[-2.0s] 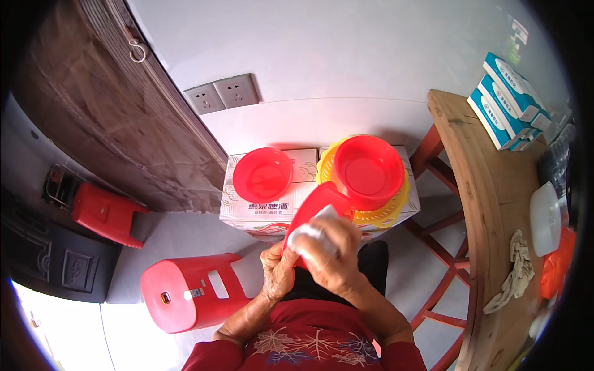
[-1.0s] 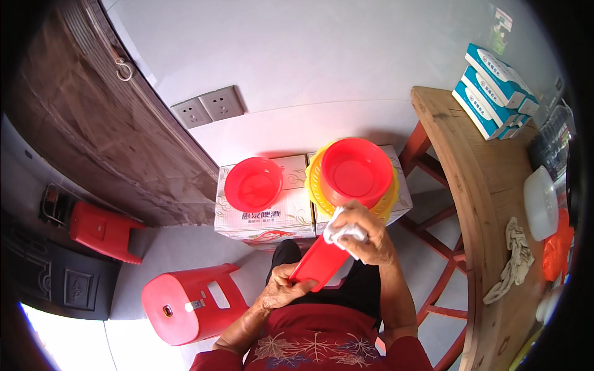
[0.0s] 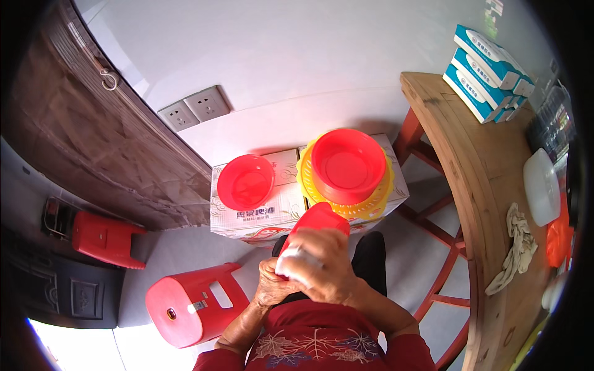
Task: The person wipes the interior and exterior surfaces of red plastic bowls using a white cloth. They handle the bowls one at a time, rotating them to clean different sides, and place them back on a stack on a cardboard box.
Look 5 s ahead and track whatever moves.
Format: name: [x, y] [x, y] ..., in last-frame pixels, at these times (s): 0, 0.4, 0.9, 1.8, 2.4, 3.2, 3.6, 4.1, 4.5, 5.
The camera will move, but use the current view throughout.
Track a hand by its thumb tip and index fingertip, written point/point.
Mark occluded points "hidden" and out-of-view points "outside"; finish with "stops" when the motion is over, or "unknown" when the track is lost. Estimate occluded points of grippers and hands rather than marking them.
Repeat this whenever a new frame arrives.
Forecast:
red plastic bowl: [317, 230] [300, 241] [324, 233] [318, 227] [310, 231] [303, 233] [305, 231] [318, 227] [329, 239] [336, 256]
white cloth: [297, 262] [350, 223] [361, 238] [385, 166] [387, 177] stops
beige rag: [517, 249] [517, 249] [517, 249] [517, 249] [517, 249] [512, 225] [444, 224] [358, 242] [357, 215] [367, 227]
left hand: [309, 280]/[304, 266] [284, 285]/[270, 240] [337, 280]/[331, 269] [336, 268]/[323, 261] [326, 269]/[307, 260] [308, 269]/[298, 253] [305, 257]/[300, 249] [334, 266]/[324, 238] [339, 284]/[335, 272] [342, 301]/[334, 281]
right hand: [291, 272]/[287, 261] [354, 221]/[354, 204] [357, 242]/[365, 224] [378, 176]/[377, 160] [390, 209]/[395, 191] [503, 246]/[511, 237] [453, 237]/[473, 192] [349, 269]/[382, 239] [357, 228]/[364, 196] [364, 250]/[374, 214]

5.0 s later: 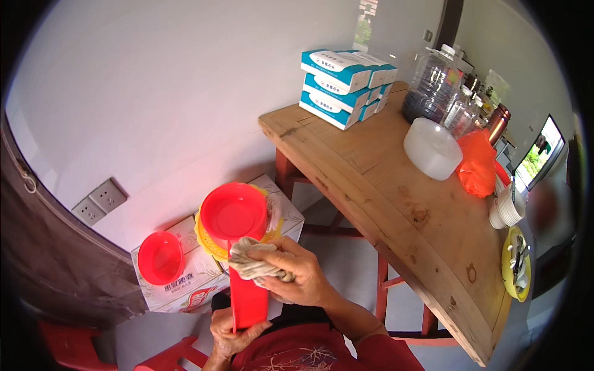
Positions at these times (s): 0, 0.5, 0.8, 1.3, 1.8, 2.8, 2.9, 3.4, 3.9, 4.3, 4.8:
red plastic bowl: [249, 292] [218, 276] [203, 271] [205, 271] [210, 265] [212, 283] [216, 280] [214, 288] [215, 308] [214, 298] [193, 294]
white cloth: [274, 213] [274, 213] [274, 213] [274, 213] [275, 213] [200, 264] [203, 245] [211, 268] [203, 296] [205, 265] [193, 304]
beige rag: [257, 261] [265, 267] [400, 160] [412, 196] stops
left hand: [274, 326]/[258, 313] [227, 323]/[190, 300] [218, 310]/[195, 290] [223, 295]/[213, 288] [228, 284]/[219, 277] [247, 305]/[236, 304] [250, 309]/[239, 303] [246, 315]/[236, 309] [237, 317]/[219, 299] [243, 325]/[227, 312] [212, 325]/[191, 303]
right hand: [262, 279]/[252, 249] [272, 286]/[262, 257] [393, 190]/[399, 165] [283, 213]/[279, 196] [283, 206]/[283, 200] [210, 267]/[202, 251] [207, 247]/[202, 242] [219, 272]/[208, 256] [214, 297]/[200, 287] [204, 262]/[202, 255] [202, 306]/[197, 294]

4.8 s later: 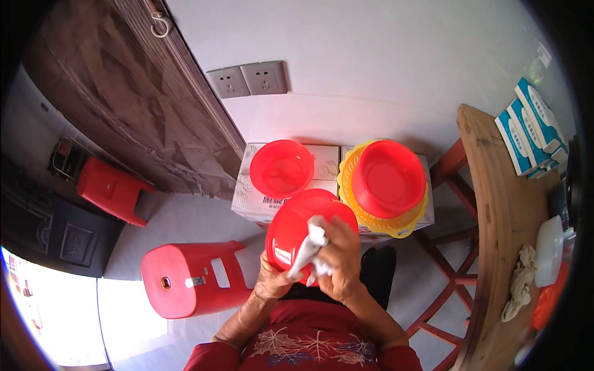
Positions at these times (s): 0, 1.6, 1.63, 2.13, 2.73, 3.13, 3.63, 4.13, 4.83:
red plastic bowl: [307, 232] [322, 221] [322, 222] [322, 227] [313, 217] [326, 217] [326, 223] [323, 224] [336, 242]
white cloth: [311, 249] [320, 247] [321, 243] [375, 224] [397, 228] [334, 230] [347, 216] [341, 233] [347, 198]
left hand: [303, 275]/[295, 239] [304, 239]/[312, 234] [309, 243]/[317, 237] [347, 265]/[341, 247] [289, 244]/[284, 229] [297, 234]/[287, 216] [292, 228]/[285, 207] [291, 226]/[288, 209] [307, 247]/[306, 215]
right hand: [316, 255]/[321, 241] [314, 265]/[321, 242] [318, 261]/[326, 237] [360, 232]/[371, 209] [385, 230]/[391, 218] [331, 247]/[330, 237] [345, 238]/[346, 233] [343, 250]/[342, 241] [350, 205]/[347, 183]

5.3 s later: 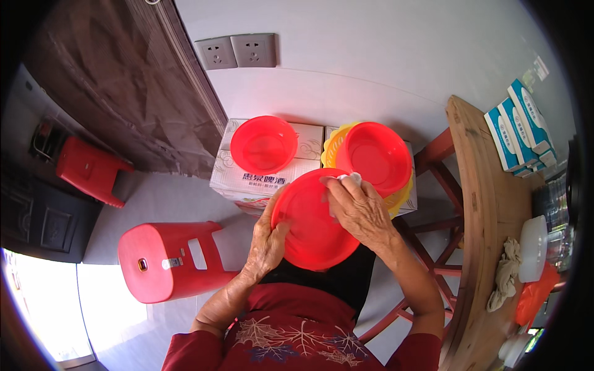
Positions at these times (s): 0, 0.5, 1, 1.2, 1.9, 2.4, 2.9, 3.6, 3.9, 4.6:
red plastic bowl: [316, 219] [316, 216] [306, 197] [302, 205] [306, 208] [304, 204] [308, 198] [312, 214] [306, 210] [307, 212]
white cloth: [343, 183] [315, 251] [295, 244] [305, 247] [301, 243] [286, 246] [301, 243] [281, 214] [313, 197] [318, 206]
left hand: [286, 222]/[285, 189] [284, 210]/[283, 183] [286, 221]/[262, 191] [271, 217]/[256, 189] [272, 214]/[264, 188] [271, 212]/[263, 187] [282, 211]/[268, 184] [269, 212]/[274, 199] stops
right hand: [334, 208]/[332, 192] [318, 263]/[316, 248] [298, 247]/[298, 237] [310, 254]/[305, 239] [309, 252]/[300, 238] [290, 262]/[285, 244] [307, 245]/[305, 240] [292, 232]/[287, 212] [311, 217]/[313, 198] [320, 223]/[316, 204]

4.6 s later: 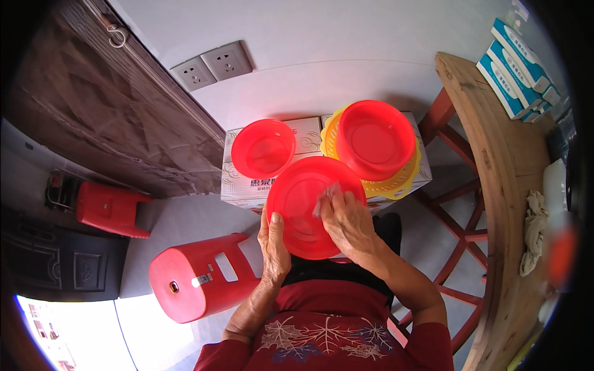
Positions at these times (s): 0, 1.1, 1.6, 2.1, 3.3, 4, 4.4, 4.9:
red plastic bowl: [316, 207] [321, 204] [329, 208] [349, 218] [337, 211] [337, 209] [334, 204] [315, 204]
white cloth: [327, 198] [328, 182] [324, 240] [311, 201] [364, 197] [301, 222] [311, 186] [337, 236]
left hand: [273, 213]/[280, 199] [277, 214]/[281, 193] [282, 214]/[285, 195] [295, 214]/[300, 197] [294, 218]/[292, 196] [272, 216]/[290, 212] [266, 222]/[286, 203] [260, 217]/[269, 196]
right hand: [332, 215]/[325, 197] [339, 199]/[337, 180] [335, 247]/[331, 240] [313, 220]/[309, 210] [366, 202]/[367, 187] [303, 229]/[296, 215] [317, 200]/[316, 168] [339, 240]/[341, 230]

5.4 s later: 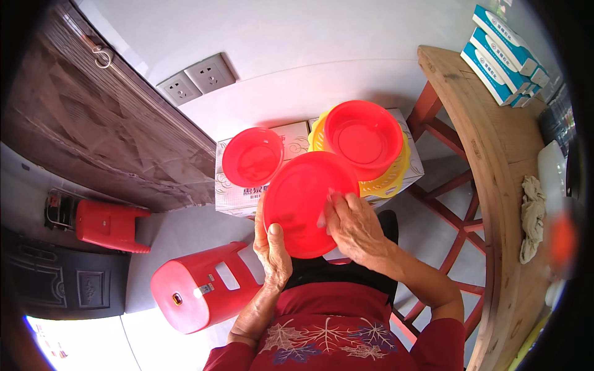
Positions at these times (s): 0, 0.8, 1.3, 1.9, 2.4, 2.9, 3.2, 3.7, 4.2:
red plastic bowl: [311, 204] [272, 204] [304, 234] [235, 157] [252, 156] [256, 160] stops
white cloth: [327, 211] [322, 236] [319, 183] [321, 238] [327, 241] [327, 244] [339, 244] [347, 248] [350, 250]
left hand: [270, 223]/[262, 198] [271, 213]/[283, 203] [295, 228]/[298, 211] [224, 177]/[222, 174] [230, 167]/[222, 170] [233, 169]/[217, 167] [308, 158]/[306, 143] [343, 173]/[351, 163] [345, 163]/[349, 155]
right hand: [331, 224]/[332, 208] [313, 244]/[319, 225] [309, 195]/[307, 177] [316, 239]/[310, 228] [322, 243]/[317, 231] [323, 247]/[317, 234] [335, 247]/[330, 233] [343, 249]/[339, 235] [345, 251]/[342, 237]

